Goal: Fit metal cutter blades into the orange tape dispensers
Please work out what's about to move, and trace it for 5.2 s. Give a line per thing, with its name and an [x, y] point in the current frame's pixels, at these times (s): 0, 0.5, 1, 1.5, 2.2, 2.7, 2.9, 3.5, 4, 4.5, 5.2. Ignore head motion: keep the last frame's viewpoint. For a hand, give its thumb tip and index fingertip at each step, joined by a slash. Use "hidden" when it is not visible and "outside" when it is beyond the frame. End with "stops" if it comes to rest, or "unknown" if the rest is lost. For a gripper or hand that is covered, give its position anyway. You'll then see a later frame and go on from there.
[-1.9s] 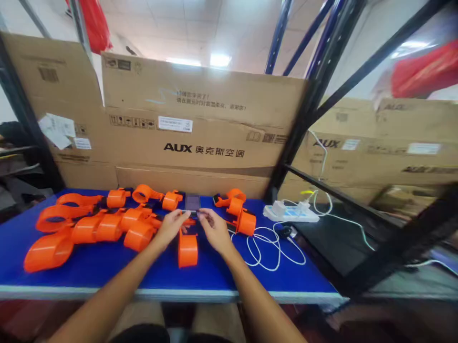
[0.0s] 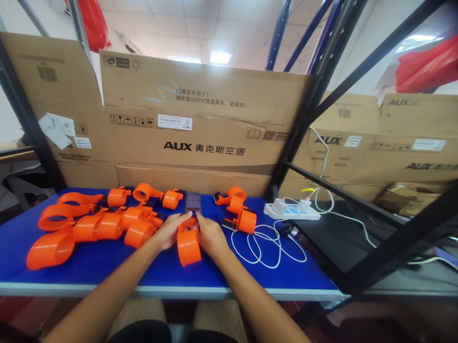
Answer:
orange tape dispenser: [188, 245] [185, 246] [186, 249] [179, 254] [186, 249] [186, 249] [186, 248] [186, 249] [185, 250] [176, 240] [189, 254]
metal cutter blade: hidden hidden hidden hidden hidden hidden hidden hidden hidden [183, 209] [192, 214]
left hand: [192, 213]/[194, 216] [191, 211]/[192, 214] [192, 212]/[191, 217] [194, 216]/[195, 220] [193, 213]/[193, 217] [192, 212]/[192, 216] [192, 213]/[192, 216] [192, 212]/[192, 217] [192, 212]/[192, 218] [178, 200]/[184, 212] [194, 213]/[198, 220]
right hand: [196, 225]/[194, 214] [198, 220]/[193, 212] [195, 223]/[192, 213] [203, 216]/[198, 215] [211, 208]/[209, 199] [204, 220]/[201, 215] [204, 219]/[204, 208] [203, 218]/[202, 211] [193, 222]/[189, 212] [200, 223]/[199, 220] [196, 218]/[193, 217]

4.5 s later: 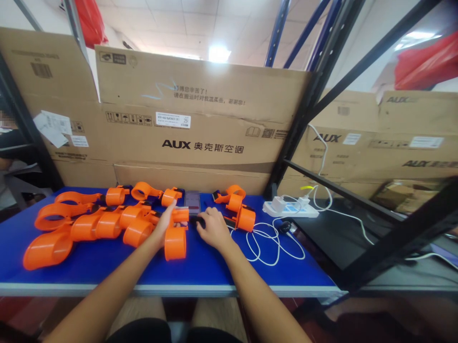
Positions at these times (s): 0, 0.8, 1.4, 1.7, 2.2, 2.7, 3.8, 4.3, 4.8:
orange tape dispenser: [175, 238] [188, 252] [179, 244] [177, 242] [174, 238] [183, 235] [192, 204] [174, 199] hidden
orange tape dispenser: [170, 196] [170, 196] [170, 196] [170, 196] [170, 196] [170, 196] [171, 194] [155, 172] [171, 181]
metal cutter blade: [182, 208] [191, 212] [197, 215] [204, 221] [188, 228] hidden [186, 224] stops
black plastic blade cover: hidden hidden hidden hidden hidden hidden hidden [170, 168] [187, 172]
blue plastic flap: hidden hidden hidden hidden hidden hidden hidden [161, 187] [181, 190]
left hand: [177, 198]/[183, 211] [193, 211]/[197, 218] [184, 205]/[186, 214] unknown
right hand: [199, 221]/[198, 218] [195, 216]/[193, 215] [204, 212]/[201, 213] [204, 219]/[202, 220] [194, 229]/[192, 231] [188, 230]/[185, 211] [194, 199]/[193, 195] [174, 193]/[180, 193] [190, 188]/[189, 187]

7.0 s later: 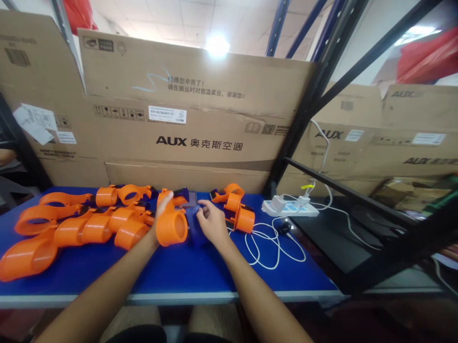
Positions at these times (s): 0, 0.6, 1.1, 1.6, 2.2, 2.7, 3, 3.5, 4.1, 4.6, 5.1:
orange tape dispenser: [172, 225] [180, 230] [182, 232] [183, 232] [185, 238] [184, 239] [185, 240] [185, 238] [185, 239] stops
blue plastic flap: [194, 218] [205, 210] hidden hidden hidden hidden hidden hidden hidden hidden hidden
left hand: [175, 190]/[181, 199] [180, 197]/[179, 205] [183, 199]/[181, 208] [184, 199]/[181, 207] [189, 204]/[189, 204] [190, 204]/[185, 208] [190, 204]/[186, 208] [190, 202]/[191, 211] [192, 203]/[190, 215] [188, 201]/[185, 209] [190, 202]/[187, 207]
right hand: [200, 208]/[196, 201] [215, 212]/[207, 199] [197, 219]/[200, 211] [202, 213]/[202, 207] [194, 211]/[193, 195] [194, 214]/[190, 201] [194, 213]/[191, 200] [195, 216]/[192, 200] [195, 215]/[193, 204] stops

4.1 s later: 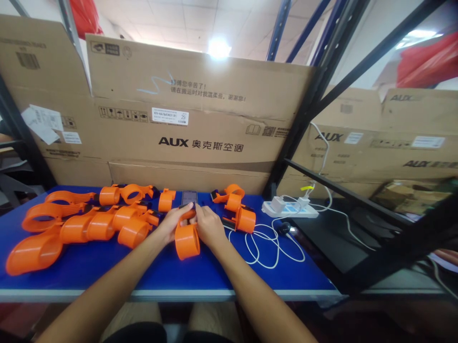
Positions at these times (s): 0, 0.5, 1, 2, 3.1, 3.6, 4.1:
orange tape dispenser: [187, 238] [183, 238] [184, 240] [184, 239] [190, 235] [169, 225] [173, 233]
black plastic blade cover: hidden hidden hidden hidden [193, 202] [200, 204] [187, 218]
left hand: [194, 202]/[192, 215] [190, 201]/[187, 209] [192, 202]/[189, 207] [192, 203]/[189, 208] [190, 200]/[192, 203] [173, 189]/[181, 203] [179, 194]/[181, 208]
right hand: [196, 215]/[195, 204] [193, 212]/[192, 203] [195, 212]/[192, 205] [211, 197]/[207, 197] [194, 206]/[193, 200] [203, 207]/[202, 204] [192, 220]/[191, 220]

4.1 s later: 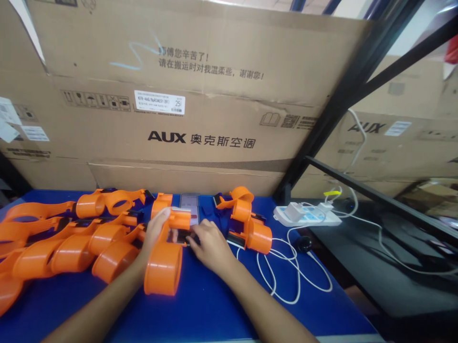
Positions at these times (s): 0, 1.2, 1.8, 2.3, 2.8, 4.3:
orange tape dispenser: [164, 262] [180, 270] [156, 254] [182, 250] [199, 222] [164, 205]
orange tape dispenser: [121, 202] [121, 202] [121, 202] [121, 202] [121, 202] [141, 185]
metal cutter blade: [181, 210] [191, 216] [188, 222] [184, 227] hidden hidden
left hand: [172, 208]/[175, 224] [183, 217]/[185, 214] [155, 202]/[157, 224] [168, 206]/[172, 214] [186, 222]/[176, 200] [152, 183]/[147, 175]
right hand: [189, 237]/[188, 237] [201, 217]/[200, 218] [198, 237]/[197, 241] [197, 229]/[188, 230] [207, 213]/[202, 204] [172, 196]/[170, 193]

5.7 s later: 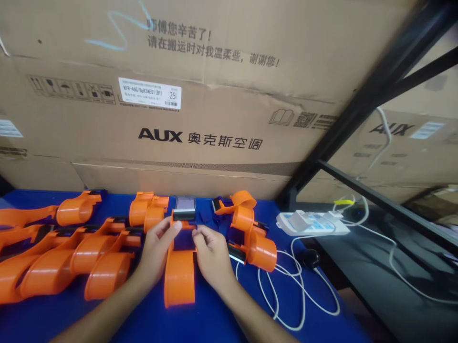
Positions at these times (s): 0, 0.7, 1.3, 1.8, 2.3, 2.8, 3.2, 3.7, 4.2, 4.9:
orange tape dispenser: [180, 271] [179, 277] [179, 286] [173, 288] [167, 290] [176, 288] [171, 290] [173, 294] [168, 292] [176, 297]
blue plastic flap: [185, 238] [185, 243] [184, 245] [196, 244] [208, 235] hidden hidden hidden hidden hidden
left hand: [183, 221]/[185, 222] [182, 227]/[184, 218] [177, 228]/[182, 219] unknown
right hand: [195, 228]/[195, 244] [196, 233]/[198, 250] [193, 235]/[191, 240] [207, 228]/[202, 213] [219, 227]/[215, 218] [187, 240]/[187, 220] [188, 245]/[187, 224] [189, 246]/[185, 226] [188, 245]/[182, 221] [193, 248]/[187, 229]

